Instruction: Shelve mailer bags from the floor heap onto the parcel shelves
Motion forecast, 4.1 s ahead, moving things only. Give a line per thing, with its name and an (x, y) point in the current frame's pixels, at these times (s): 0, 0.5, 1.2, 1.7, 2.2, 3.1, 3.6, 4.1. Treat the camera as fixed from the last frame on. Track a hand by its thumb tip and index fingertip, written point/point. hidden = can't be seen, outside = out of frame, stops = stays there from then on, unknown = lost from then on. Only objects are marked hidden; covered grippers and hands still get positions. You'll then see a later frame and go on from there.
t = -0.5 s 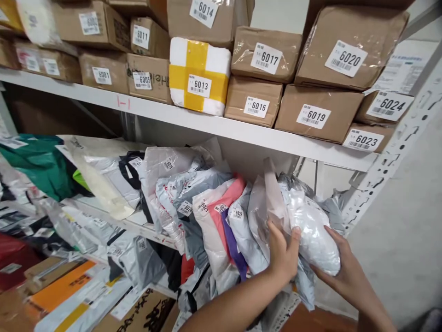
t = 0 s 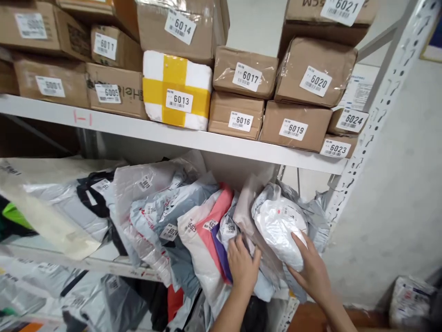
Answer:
white plastic mailer bag: (282, 229) (281, 232) (314, 224) (307, 286) (287, 273) (285, 218) (285, 216) (287, 212)
translucent pinkish-beige bag: (247, 210) (247, 210) (256, 214) (254, 203) (253, 194) (251, 213) stops
blue-white patterned mailer bag: (266, 196) (266, 196) (294, 247) (289, 227) (286, 212) (281, 214) stops
pale blue mailer labelled 6028: (233, 235) (235, 224) stops
left hand: (253, 246)/(245, 233) (243, 203)/(229, 187) (277, 226)/(278, 221) unknown
right hand: (292, 258)/(293, 233) (288, 260)/(293, 239) (325, 255)/(334, 247) outside/(337, 314) (324, 324)/(323, 308) (282, 242)/(291, 226) (285, 239)/(284, 226) (289, 231)/(285, 229)

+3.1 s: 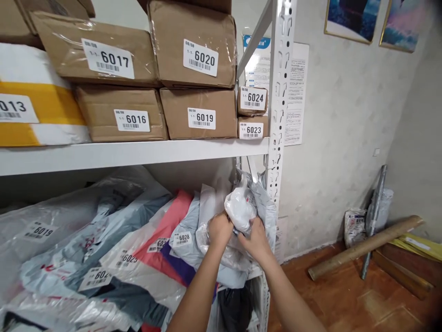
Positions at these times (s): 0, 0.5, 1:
left hand: (231, 216)/(230, 216) (225, 221)/(226, 226) (231, 226)/(230, 216)
right hand: (241, 232)/(247, 214) (245, 228)/(243, 216) (247, 219)/(244, 218)

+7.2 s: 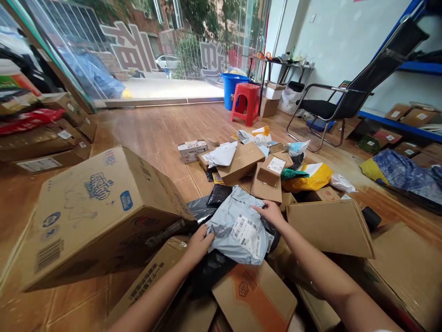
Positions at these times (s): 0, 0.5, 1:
light grey-blue mailer bag: (238, 226) (246, 243) (255, 264)
black mailer bag with white label: (211, 266) (235, 246) (223, 287)
left hand: (214, 232)/(216, 231) (222, 270)/(238, 260) (214, 250)/(220, 234)

